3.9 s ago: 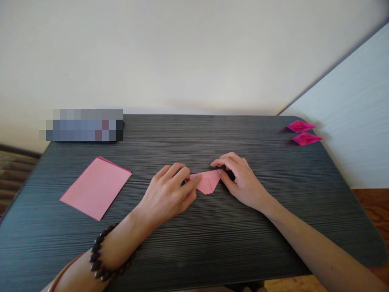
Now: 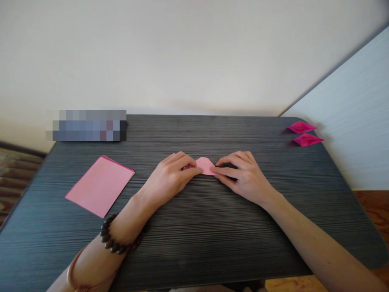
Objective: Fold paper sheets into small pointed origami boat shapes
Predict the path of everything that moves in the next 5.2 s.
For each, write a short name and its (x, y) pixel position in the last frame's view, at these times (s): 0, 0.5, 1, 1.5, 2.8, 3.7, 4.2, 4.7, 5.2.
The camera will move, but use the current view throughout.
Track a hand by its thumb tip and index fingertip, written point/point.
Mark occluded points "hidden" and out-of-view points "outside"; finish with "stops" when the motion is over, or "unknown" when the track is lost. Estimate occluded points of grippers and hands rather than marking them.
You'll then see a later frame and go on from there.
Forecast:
left hand: (196, 173)/(202, 173) (194, 173)/(197, 174) (192, 171)/(193, 172) (192, 168)/(189, 167) (192, 168)/(188, 170) (192, 168)/(187, 171) (191, 168)/(187, 171) (191, 168)/(187, 171) (192, 167)/(187, 166)
right hand: (219, 175)/(212, 172) (220, 174)/(218, 173) (223, 171)/(222, 171) (223, 169)/(225, 171) (222, 170)/(223, 170) (222, 166)/(224, 167) (220, 166)/(221, 169) stops

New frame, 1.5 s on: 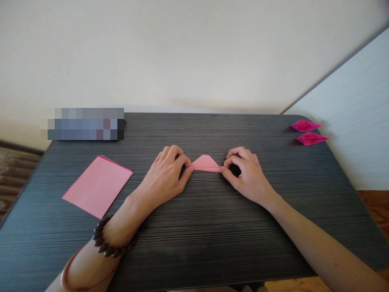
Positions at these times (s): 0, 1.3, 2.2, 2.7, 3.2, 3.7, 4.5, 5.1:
left hand: (192, 167)/(189, 167) (192, 168)/(187, 170) (191, 168)/(187, 171) (191, 168)/(186, 170) (191, 167)/(187, 170) (192, 167)/(187, 166) (189, 166)/(202, 167) (188, 168)/(199, 167)
right hand: (224, 168)/(226, 171) (223, 169)/(223, 170) (222, 165)/(224, 167) (220, 166)/(221, 169) (217, 169)/(220, 168) (218, 168)/(221, 171) (219, 168)/(216, 166) (220, 168)/(210, 161)

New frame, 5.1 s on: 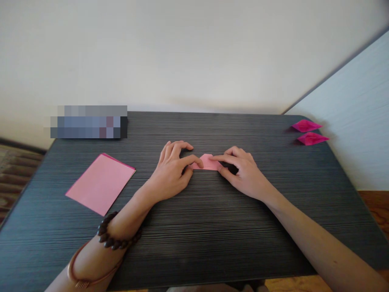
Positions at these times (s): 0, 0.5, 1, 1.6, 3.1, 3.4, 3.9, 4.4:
left hand: (189, 167)/(201, 166) (201, 166)/(200, 162) (194, 166)/(201, 159) (186, 163)/(201, 161) (189, 167)/(201, 165) (188, 167)/(200, 164) (194, 168)/(199, 160) (203, 170)/(204, 157)
right hand: (221, 167)/(212, 160) (220, 168)/(212, 162) (219, 168)/(211, 162) (220, 168)/(211, 162) (230, 170)/(209, 162) (230, 170)/(209, 163) (227, 172)/(209, 163) (218, 169)/(214, 156)

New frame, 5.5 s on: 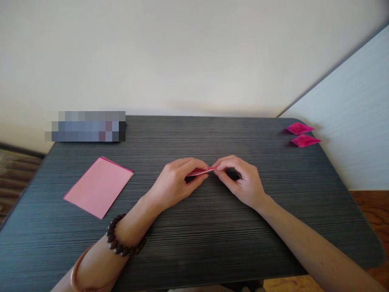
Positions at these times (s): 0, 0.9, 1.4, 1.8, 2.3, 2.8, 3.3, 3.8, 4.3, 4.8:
folded light pink origami paper: (202, 171) (203, 168) (202, 173) (201, 174) (197, 179) (197, 174) (195, 175) (194, 175) (192, 176) (189, 175)
left hand: (205, 176)/(208, 172) (203, 171)/(205, 170) (203, 175)/(208, 171) (203, 176)/(208, 173) (203, 178)/(208, 175) (203, 175)/(206, 174) (203, 174)/(205, 175) (205, 174)/(208, 174) (207, 176)/(209, 171) (210, 175)/(209, 180)

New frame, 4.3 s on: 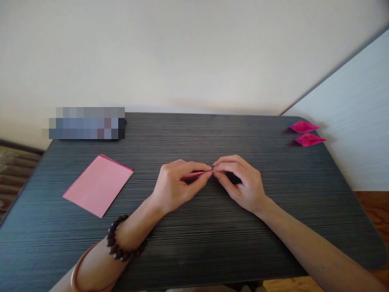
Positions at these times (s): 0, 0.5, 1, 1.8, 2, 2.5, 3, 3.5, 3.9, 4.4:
folded light pink origami paper: (193, 175) (190, 174) (189, 184) (193, 178) (192, 177) (201, 168) (215, 166) (217, 171) stops
left hand: (208, 175)/(210, 170) (211, 175)/(211, 179) (209, 181)/(209, 189) (210, 179)/(210, 181) (210, 178)/(210, 180) (206, 174)/(205, 172) (208, 173)/(203, 166) (205, 170)/(198, 169) (206, 170)/(203, 164) (203, 169)/(204, 167)
right hand: (218, 175)/(214, 173) (218, 178)/(214, 176) (220, 184)/(210, 187) (215, 180)/(215, 183) (215, 179)/(215, 181) (218, 173)/(216, 170) (219, 172)/(219, 168) (216, 178)/(215, 171) (218, 176)/(213, 172) (221, 177)/(214, 173)

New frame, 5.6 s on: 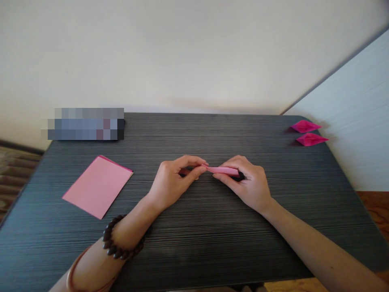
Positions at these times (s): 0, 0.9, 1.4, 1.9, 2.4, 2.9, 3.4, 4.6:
folded light pink origami paper: (222, 170) (223, 168) (214, 158) (213, 157) (209, 158) (212, 160) stops
left hand: (205, 169)/(206, 165) (197, 175)/(206, 171) (187, 164)/(193, 158) (190, 162)/(194, 159) (188, 157)/(188, 153) (193, 160)/(188, 154) (195, 161)/(191, 156) (196, 160)/(195, 162)
right hand: (217, 175)/(217, 170) (220, 176)/(217, 158) (226, 168)/(237, 153) (230, 161)/(234, 158) (229, 163)/(229, 160) (234, 159)/(233, 161) stops

